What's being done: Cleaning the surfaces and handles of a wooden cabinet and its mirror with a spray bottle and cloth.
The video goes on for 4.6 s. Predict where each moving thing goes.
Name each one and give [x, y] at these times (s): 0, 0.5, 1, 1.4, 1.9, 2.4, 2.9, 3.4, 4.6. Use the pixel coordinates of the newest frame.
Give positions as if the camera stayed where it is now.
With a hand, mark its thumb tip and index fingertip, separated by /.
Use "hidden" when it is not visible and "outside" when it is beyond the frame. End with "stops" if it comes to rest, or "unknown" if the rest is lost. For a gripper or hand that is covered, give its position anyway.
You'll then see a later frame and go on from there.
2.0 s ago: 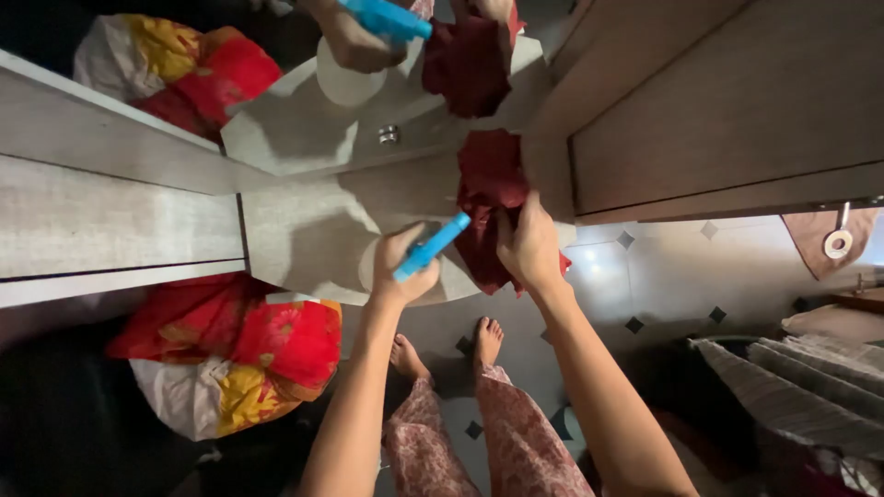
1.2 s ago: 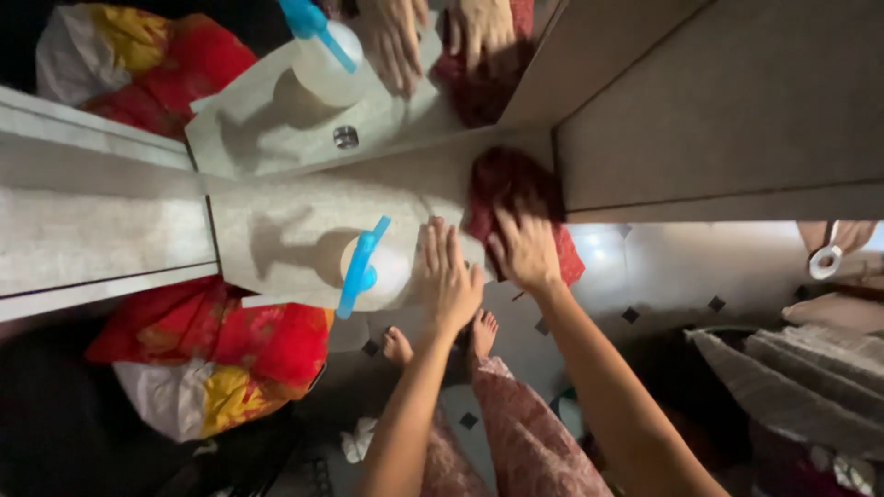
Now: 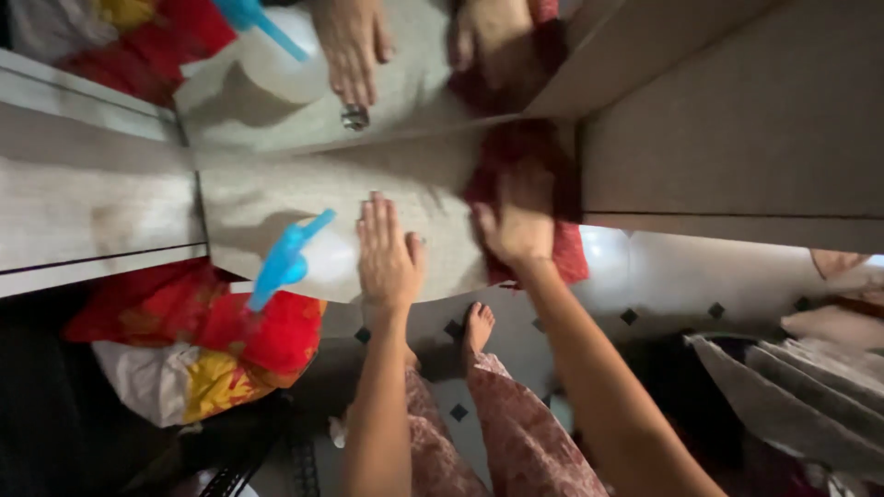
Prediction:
white spray bottle with blue trigger: [307, 258] [216, 256] [199, 245] stops
dark red cloth: [528, 197] [492, 202] [447, 205] [453, 211] [477, 203] [417, 198] [504, 190] [513, 195] [503, 191]
left hand: [414, 235]/[386, 199] [339, 239]/[315, 207] [344, 236]/[316, 201] [337, 237]/[307, 197] [347, 238]/[311, 196] [350, 239]/[306, 198] [347, 237]/[304, 197] [345, 239]/[315, 199] [339, 237]/[311, 197]
right hand: [479, 206]/[508, 173] [444, 206]/[469, 171] [396, 206]/[419, 172] [412, 214]/[443, 187] [441, 199]/[467, 181] [349, 178]/[363, 133] [446, 182]/[472, 151] [466, 196]/[486, 177] [468, 190]/[503, 170]

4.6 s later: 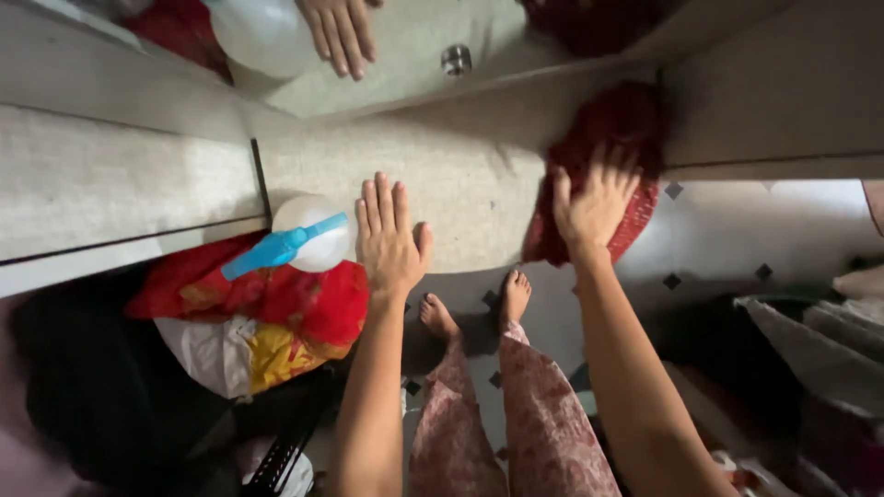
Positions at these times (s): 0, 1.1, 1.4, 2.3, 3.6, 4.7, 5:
white spray bottle with blue trigger: [303, 236] [303, 236] [303, 236] [303, 236] [324, 242] [471, 290] [479, 296]
dark red cloth: [601, 168] [553, 183] [594, 166] [583, 172] [442, 208] [560, 195] [537, 204]
left hand: [426, 225]/[397, 184] [429, 227]/[401, 182] [424, 225]/[394, 187] [424, 229]/[394, 191] [341, 224]/[321, 226] [515, 278]/[502, 273] [527, 282]/[512, 277]
right hand: [560, 169]/[602, 146] [513, 185]/[534, 157] [545, 179]/[567, 158] [540, 146]/[579, 118] [446, 201]/[449, 172] [579, 185]/[568, 174] [555, 208]/[543, 204]

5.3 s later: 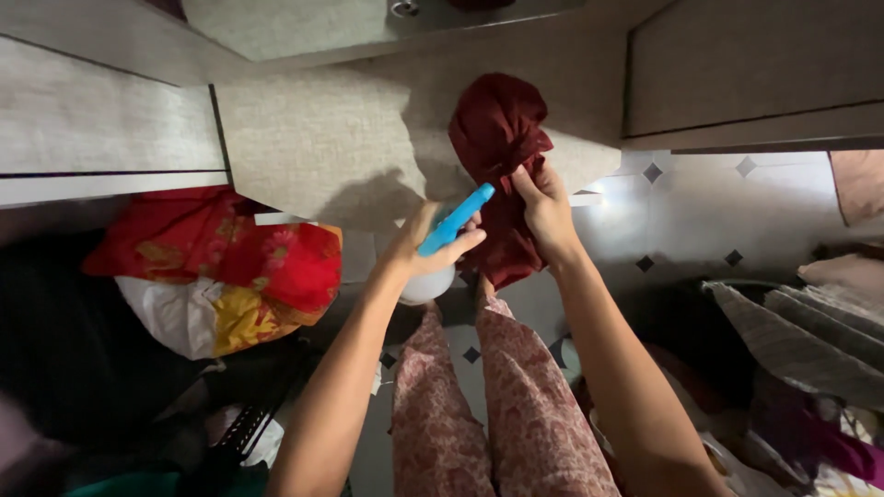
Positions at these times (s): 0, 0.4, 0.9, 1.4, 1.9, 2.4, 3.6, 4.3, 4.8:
white spray bottle with blue trigger: [439, 246] [440, 252] [424, 257] [394, 273] [384, 276] [361, 282] [341, 286] [305, 286] [301, 289]
dark red cloth: [501, 166] [510, 164] [478, 157] [518, 126] [510, 133] [476, 142] [369, 157] [369, 140] [335, 179]
left hand: [481, 235]/[473, 224] [471, 243]/[470, 228] [438, 242]/[445, 218] [409, 262]/[410, 233] [398, 265]/[386, 259] [376, 262]/[367, 240] [354, 262]/[346, 238] [310, 257]/[297, 226] [306, 260]/[290, 226]
right hand: [517, 166]/[505, 161] [526, 160]/[517, 156] [453, 203]/[450, 158] [485, 142]/[523, 101] [474, 165]/[491, 122] [445, 186]/[459, 142] [336, 177]/[319, 123] [337, 153]/[325, 106] [310, 204]/[281, 167]

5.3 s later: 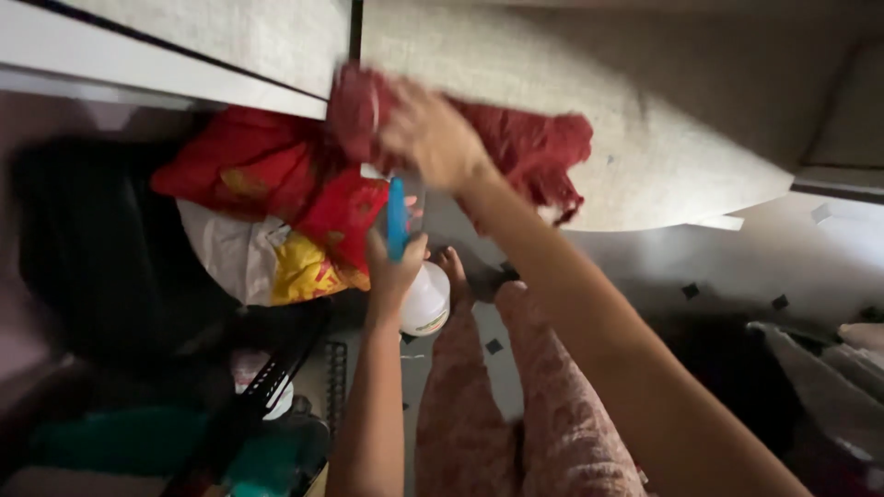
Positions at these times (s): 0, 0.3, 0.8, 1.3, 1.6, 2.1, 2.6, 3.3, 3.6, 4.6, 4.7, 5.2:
white spray bottle with blue trigger: [413, 268] [434, 265] [523, 247] [536, 231] [535, 225] [554, 227] [542, 227] [543, 225] [552, 232] [535, 242] [527, 243] [550, 239]
dark red cloth: [463, 141] [512, 163] [625, 147] [645, 155] [655, 151] [661, 160] [676, 167] [698, 152] [648, 176] [601, 182] [609, 172] [634, 152]
left hand: [423, 234]/[413, 200] [445, 235]/[441, 199] [553, 213]/[553, 195] [578, 189]/[581, 169] [576, 180]/[575, 169] [588, 186]/[590, 160] [565, 195]/[549, 178] [563, 195]/[559, 175] [572, 203]/[561, 179] [539, 222]/[540, 182] [532, 222]/[530, 182] [565, 199]/[570, 179]
right hand: [415, 160]/[390, 131] [475, 179]/[452, 144] [578, 169]/[596, 121] [611, 187]/[633, 142] [619, 178]/[651, 135] [625, 191]/[656, 146] [623, 204]/[674, 155] [682, 174]/[699, 136] [649, 197]/[651, 161] [597, 210]/[601, 164] [610, 209]/[610, 165] [605, 195]/[629, 140]

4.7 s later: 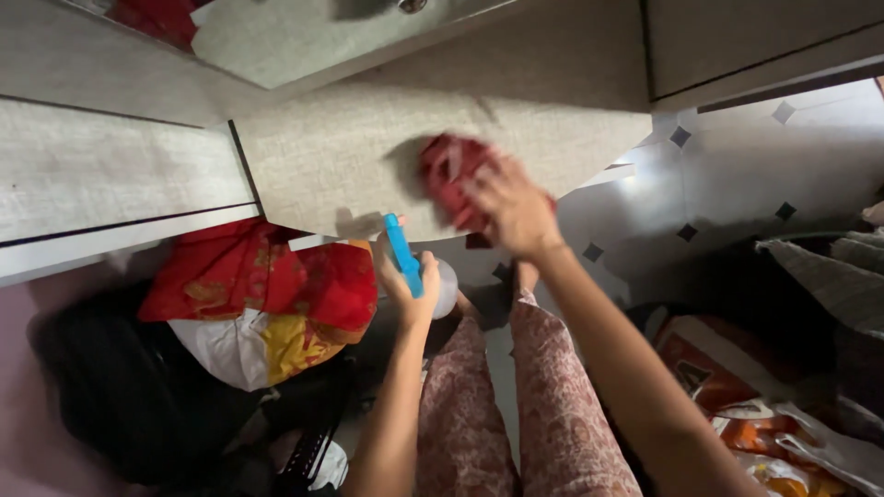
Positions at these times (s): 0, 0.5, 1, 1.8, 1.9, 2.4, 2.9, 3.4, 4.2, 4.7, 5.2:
white spray bottle with blue trigger: [420, 276] [418, 272] [429, 285] [387, 260] [381, 253] [367, 207] [368, 214] [314, 199] [267, 166] [321, 231] [396, 316]
dark red cloth: [477, 186] [495, 161] [495, 158] [498, 146] [503, 136] [519, 140] [535, 132] [476, 123] [442, 141] [459, 166] [505, 242]
mirrored wooden cabinet door with metal handle: [283, 48] [283, 48] [283, 48] [283, 48] [283, 48] [283, 48] [283, 48] [283, 48] [316, 21] outside [381, 51]
left hand: [421, 255]/[401, 221] [420, 232]/[416, 214] [457, 246]/[448, 229] [395, 219]/[378, 198] [388, 211]/[368, 188] [374, 176]/[342, 155] [377, 186]/[338, 169] [322, 173]/[252, 156] [257, 137]/[199, 85] [318, 202]/[253, 142] [403, 286]/[383, 251]
right hand: [492, 218]/[474, 180] [488, 205]/[483, 152] [481, 194]/[478, 143] [469, 166]/[474, 118] [461, 149]/[481, 103] [497, 157]/[503, 112] [540, 146]/[547, 98] [499, 74]/[522, 47] [458, 84]/[450, 68] [467, 107]/[461, 83] [501, 194]/[484, 170]

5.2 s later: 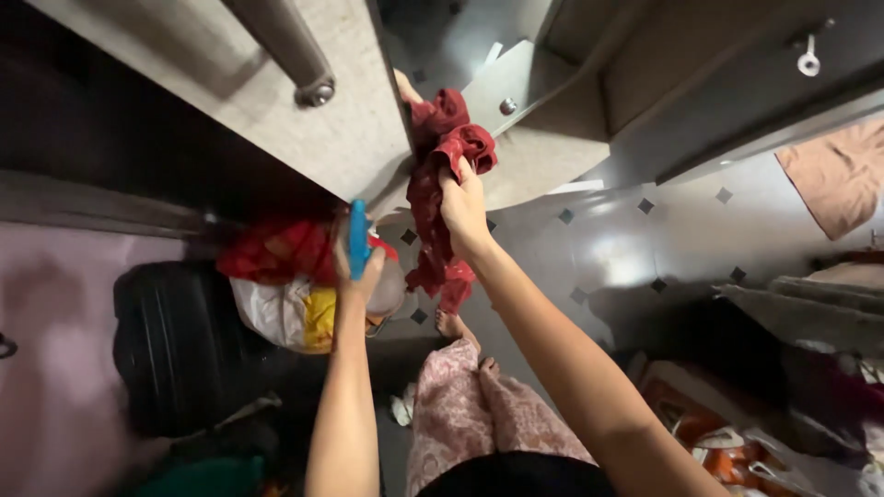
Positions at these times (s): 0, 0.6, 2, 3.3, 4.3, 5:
white spray bottle with blue trigger: [372, 268] [484, 331] [679, 335] [721, 330] [743, 322] [779, 314]
dark red cloth: [445, 204] [534, 251] [679, 252] [670, 235] [687, 241] [716, 209]
mirrored wooden cabinet door with metal handle: [373, 83] [484, 126] [647, 130] [590, 211] [623, 259] [636, 284]
left hand: [378, 246]/[365, 217] [491, 336]/[487, 297] [691, 326]/[668, 298] [716, 310]/[685, 302] [730, 304]/[692, 293] [779, 296]/[733, 295]
right hand: [441, 170]/[431, 154] [518, 266]/[514, 246] [678, 287]/[666, 273] [687, 270]/[666, 256] [701, 280]/[685, 254] [715, 240]/[706, 192]

